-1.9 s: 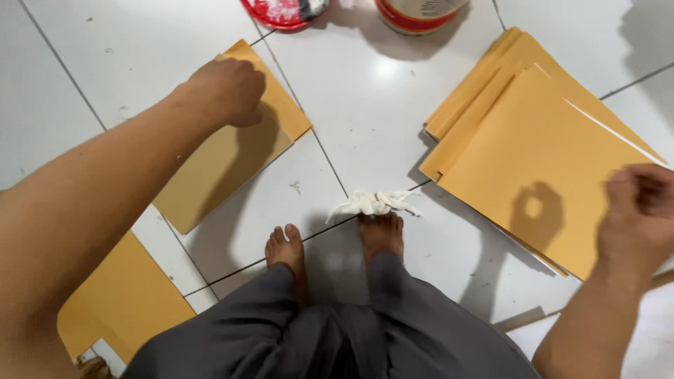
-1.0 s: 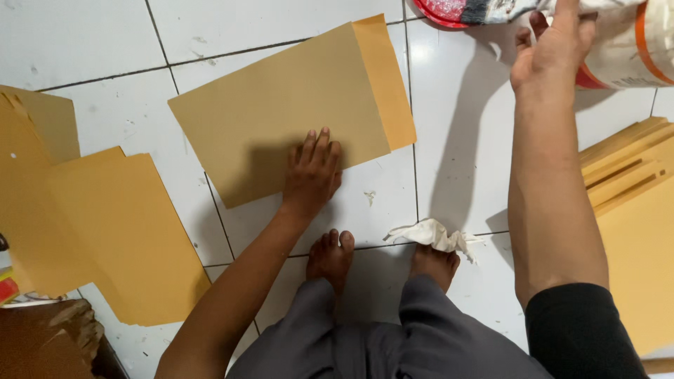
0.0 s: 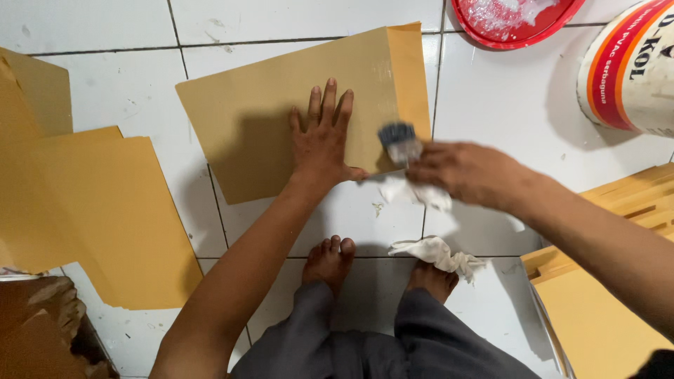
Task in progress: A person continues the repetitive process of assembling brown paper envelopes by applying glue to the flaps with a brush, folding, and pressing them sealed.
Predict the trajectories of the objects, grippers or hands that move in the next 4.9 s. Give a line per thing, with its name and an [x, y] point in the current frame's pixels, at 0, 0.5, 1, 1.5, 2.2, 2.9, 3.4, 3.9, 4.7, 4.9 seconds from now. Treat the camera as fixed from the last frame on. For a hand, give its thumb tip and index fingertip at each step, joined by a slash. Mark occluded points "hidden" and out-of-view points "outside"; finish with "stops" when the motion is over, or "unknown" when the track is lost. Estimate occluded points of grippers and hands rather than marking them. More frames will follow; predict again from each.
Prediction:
glue brush with cloth-wrapped handle: [409, 166] [387, 13] [422, 203] [376, 9] [415, 145] [403, 97] [394, 84] [437, 169] [405, 169] [431, 220]
right hand: [424, 191]/[414, 183] [405, 44]/[382, 32] [442, 239]/[425, 216] [409, 32]/[391, 27] [433, 186]/[419, 162] [413, 113]/[420, 101] [423, 108]/[396, 98] [435, 189]/[438, 180] [417, 193]/[411, 185] [445, 241]/[438, 226]

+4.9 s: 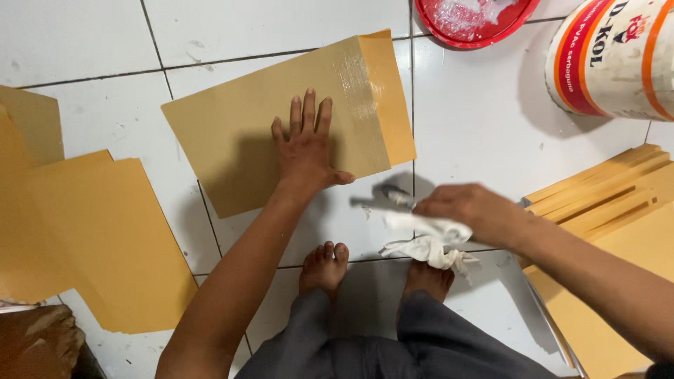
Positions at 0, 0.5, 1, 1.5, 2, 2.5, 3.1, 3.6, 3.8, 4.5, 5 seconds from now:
glue brush with cloth-wrapped handle: [416, 213] [545, 10] [517, 9] stops
white rag: [430, 253] [430, 253] [430, 253] [430, 253] [421, 249] [394, 107] [358, 36] [352, 26] [365, 76] [379, 187] [361, 121]
brown paper envelope: [294, 124] [294, 124] [292, 123] [279, 133] [279, 130] [277, 128] [277, 124] [274, 122] [272, 123] [271, 127] [271, 129]
left hand: [351, 187]/[330, 106] [352, 184]/[326, 102] [350, 189]/[328, 108] [377, 110]/[355, 125] [350, 110]/[346, 124] [351, 111]/[344, 123] [352, 112]/[344, 124] [351, 111]/[339, 123] [351, 111]/[340, 124] [351, 108]/[339, 121] [327, 119]/[307, 93]
right hand: [431, 232]/[424, 218] outside/[557, 29] [397, 142]/[408, 135] [370, 155]/[376, 155] [424, 269]/[436, 248] [405, 140]/[407, 132] [360, 60]/[362, 59] [354, 53]/[357, 59] [364, 96]/[370, 93] [387, 202]/[389, 199] [379, 139]/[376, 131]

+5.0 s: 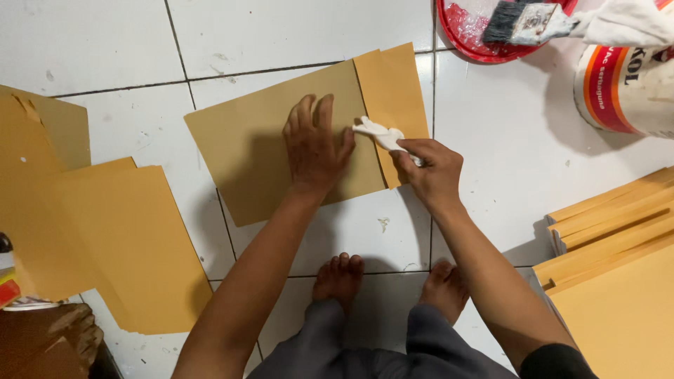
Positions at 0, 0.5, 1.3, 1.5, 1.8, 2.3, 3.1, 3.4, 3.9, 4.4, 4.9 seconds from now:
white rag: [385, 138] [361, 41] [357, 115] [385, 209] [423, 130] [374, 55] [399, 148] [395, 236] [397, 293] [407, 294] [407, 294]
brown paper envelope: [295, 142] [295, 142] [295, 142] [295, 142] [295, 142] [295, 142] [295, 142] [295, 142] [298, 139] [297, 155] [289, 179]
left hand: [352, 136]/[333, 109] [356, 148]/[339, 108] [354, 148]/[341, 110] [355, 147]/[341, 108] [356, 151]/[343, 110] [357, 151]/[343, 109] [355, 148]/[342, 109] [354, 151]/[341, 112] [394, 202]/[410, 172] [377, 196]/[398, 171] [267, 247]/[267, 218]
right hand: [403, 156]/[401, 149] [383, 66]/[379, 59] [373, 121]/[367, 122] [399, 204]/[389, 205] [426, 165]/[428, 158] [385, 77]/[387, 73] [407, 174]/[412, 169] [409, 249]/[409, 246] [406, 289]/[411, 275] [438, 229]/[457, 194] [335, 233]/[326, 227]

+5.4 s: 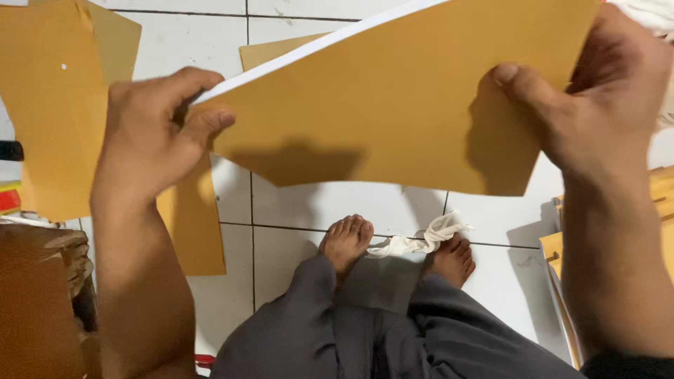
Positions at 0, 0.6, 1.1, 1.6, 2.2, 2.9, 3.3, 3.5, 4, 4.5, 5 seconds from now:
white rag: [427, 238] [427, 238] [488, 171] [441, 112] [439, 78] [439, 88] [437, 88] [439, 180] [455, 220] [481, 247] [495, 268]
brown paper envelope: [395, 111] [346, 104] [343, 107] [343, 107] [343, 107] [343, 107] [343, 107] [343, 107] [341, 105] [351, 105] [605, 241]
left hand: [228, 119]/[222, 100] [319, 112]/[325, 72] [413, 136]/[416, 94] [409, 142]/[420, 95] [408, 140]/[420, 93] [408, 139]/[421, 91] [406, 141]/[418, 93] [405, 144]/[418, 95] [415, 137]/[442, 122] [407, 136]/[402, 134] outside
right hand: [497, 74]/[520, 46] [406, 234]/[417, 200] [475, 187]/[480, 185] [441, 120]/[444, 119] [441, 86]/[451, 71] [443, 90]/[460, 72] [441, 98]/[459, 74] [436, 180]/[459, 153] [451, 225]/[453, 217] [472, 253]/[484, 242] [595, 273]/[589, 224]

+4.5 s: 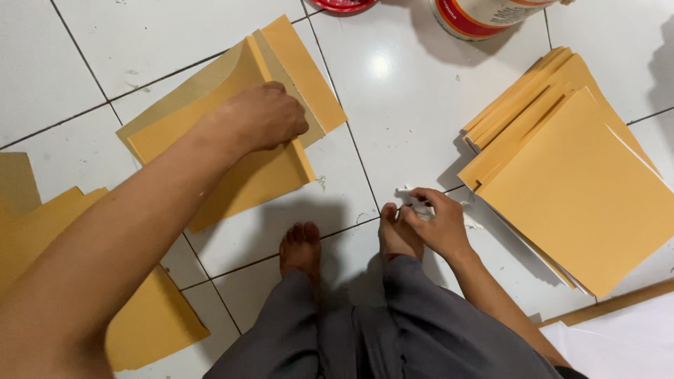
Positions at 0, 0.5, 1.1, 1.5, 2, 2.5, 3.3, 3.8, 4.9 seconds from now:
glue brush with cloth-wrapped handle: outside outside outside outside outside outside [271, 12] outside outside
white rag: [419, 204] [439, 217] stops
brown paper envelope: [226, 137] [444, 165] [633, 229] [572, 206] stops
left hand: [285, 141]/[279, 142] [434, 177]/[447, 171] [584, 155]/[556, 162] [412, 138]/[409, 112] [301, 170]/[275, 123] [297, 167]/[269, 131] [289, 152]/[245, 87] [289, 152]/[247, 86] [285, 150]/[238, 86]
right hand: [402, 216]/[412, 201] [489, 191]/[476, 145] outside outside [407, 152]/[416, 125] outside [270, 7]/[269, 2] [503, 25]/[496, 15] [395, 220]/[404, 215]

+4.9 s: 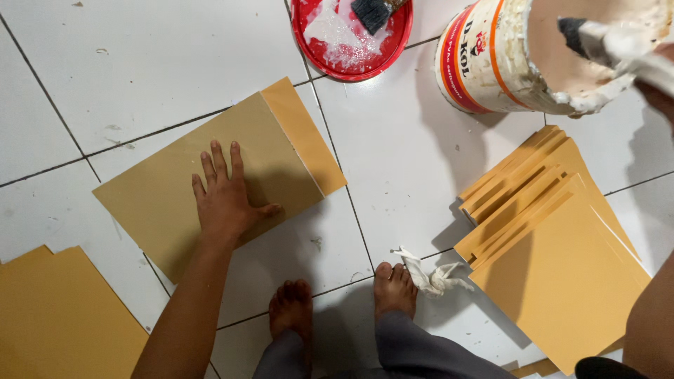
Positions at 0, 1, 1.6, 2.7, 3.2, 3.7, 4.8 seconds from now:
glue brush with cloth-wrapped handle: [621, 51] [570, 131] [319, 191] [323, 199] [330, 201] [262, 82] [261, 66]
right hand: [386, 276]/[394, 269] [391, 230]/[394, 214] [328, 211]/[322, 205] [344, 200]/[314, 211] [342, 213]/[321, 211] [285, 92]/[258, 94] [261, 88]/[273, 78]

